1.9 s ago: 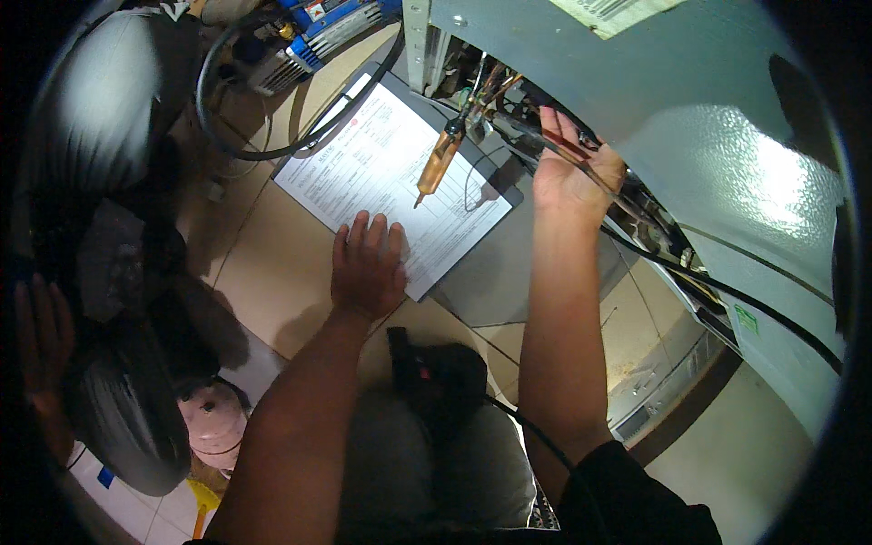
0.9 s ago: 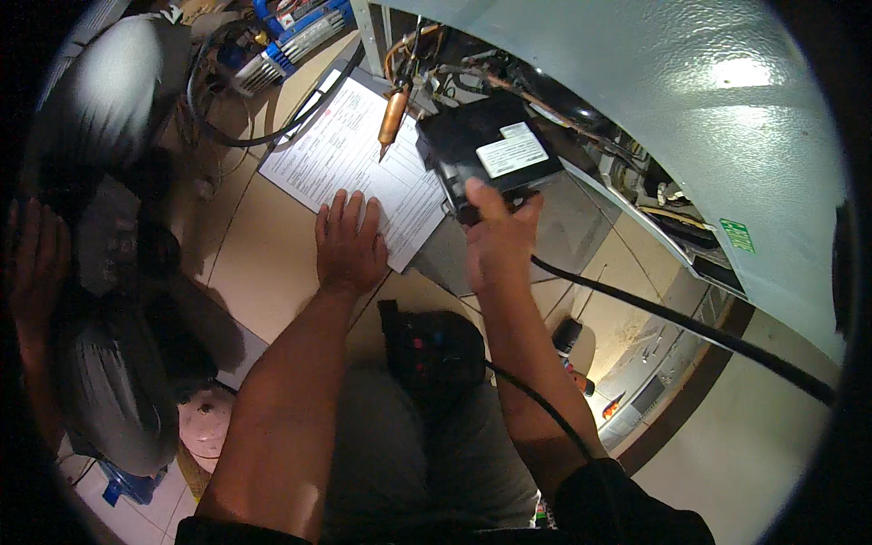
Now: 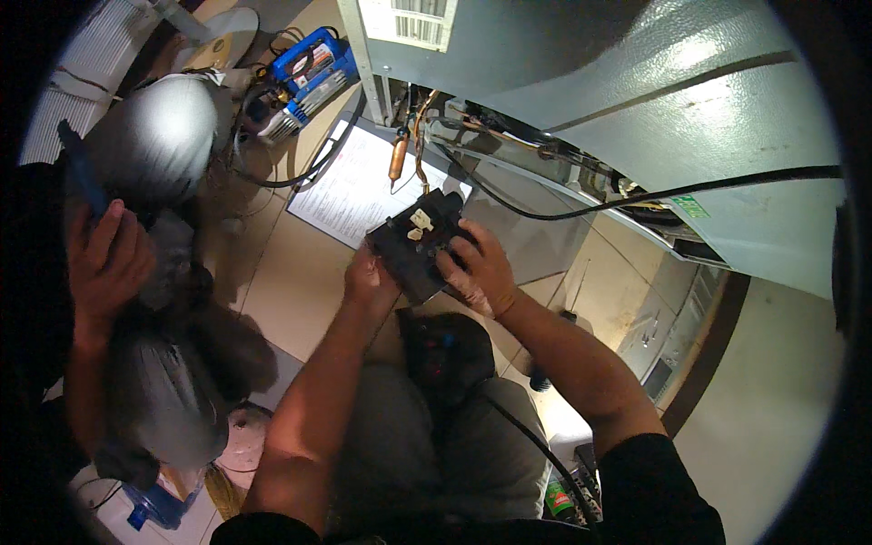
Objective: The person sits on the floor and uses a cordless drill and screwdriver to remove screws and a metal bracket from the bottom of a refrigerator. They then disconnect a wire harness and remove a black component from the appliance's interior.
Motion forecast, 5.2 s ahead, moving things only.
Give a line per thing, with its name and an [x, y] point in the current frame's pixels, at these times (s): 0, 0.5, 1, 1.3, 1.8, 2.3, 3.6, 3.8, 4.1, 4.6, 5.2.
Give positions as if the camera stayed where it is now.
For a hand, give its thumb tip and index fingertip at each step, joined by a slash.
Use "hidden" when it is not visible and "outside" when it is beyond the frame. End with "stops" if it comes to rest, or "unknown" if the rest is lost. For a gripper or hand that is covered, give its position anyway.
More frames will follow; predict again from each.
black plastic control box with white label: [420, 243] [416, 241] [409, 242] [406, 241] [418, 241] [455, 243] [462, 245] [451, 244] [428, 245] [417, 241] [393, 257]
left hand: [372, 237]/[393, 226] [410, 262]/[393, 232] [405, 273]/[386, 242] [395, 272]/[378, 239] [398, 273]/[396, 233] [428, 277]/[420, 233] [427, 274]/[429, 235] [430, 273]/[416, 237] [418, 273]/[402, 243] [402, 268]/[398, 232] [364, 258]/[376, 247]
right hand: [449, 274]/[437, 260] [441, 286]/[446, 250] [422, 276]/[430, 268] [397, 290]/[406, 283] [396, 288]/[398, 284] [429, 293]/[427, 285] [428, 292]/[432, 280] [446, 308]/[450, 281] [488, 318]/[491, 325] [503, 320]/[506, 339] [494, 321]/[501, 340]

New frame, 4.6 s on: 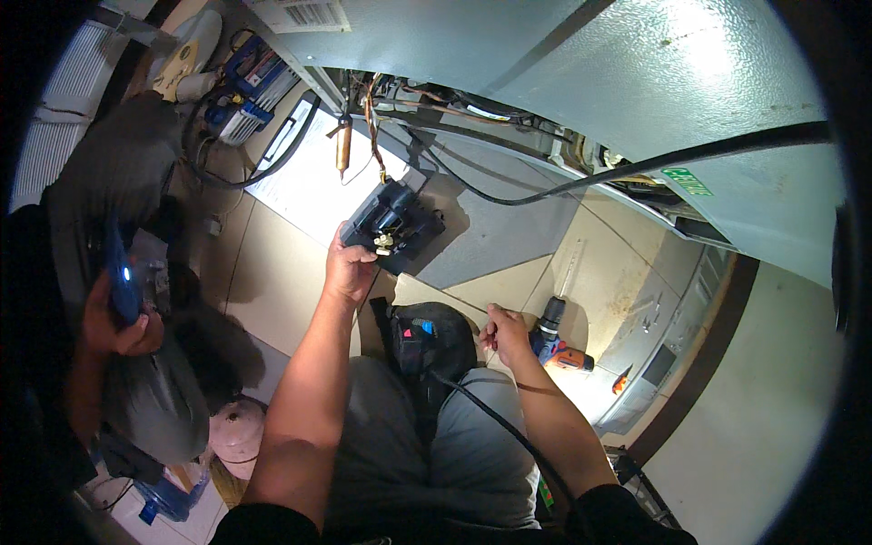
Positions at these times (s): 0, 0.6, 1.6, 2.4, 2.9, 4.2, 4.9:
black plastic control box with white label: [392, 226] [369, 244] [379, 229] [379, 202] [379, 202] [373, 229] [355, 214]
left hand: [372, 257]/[367, 220] [333, 249]/[347, 236] [356, 245]/[357, 236] [342, 401]/[316, 361] [307, 451]/[303, 428] [368, 268]/[350, 228] [352, 261]/[357, 235]
right hand: [489, 306]/[492, 326] [480, 306]/[488, 327] [471, 301]/[476, 314] [496, 286]/[500, 308] [493, 284]/[495, 299] [498, 295]/[496, 319] [496, 285]/[484, 314]

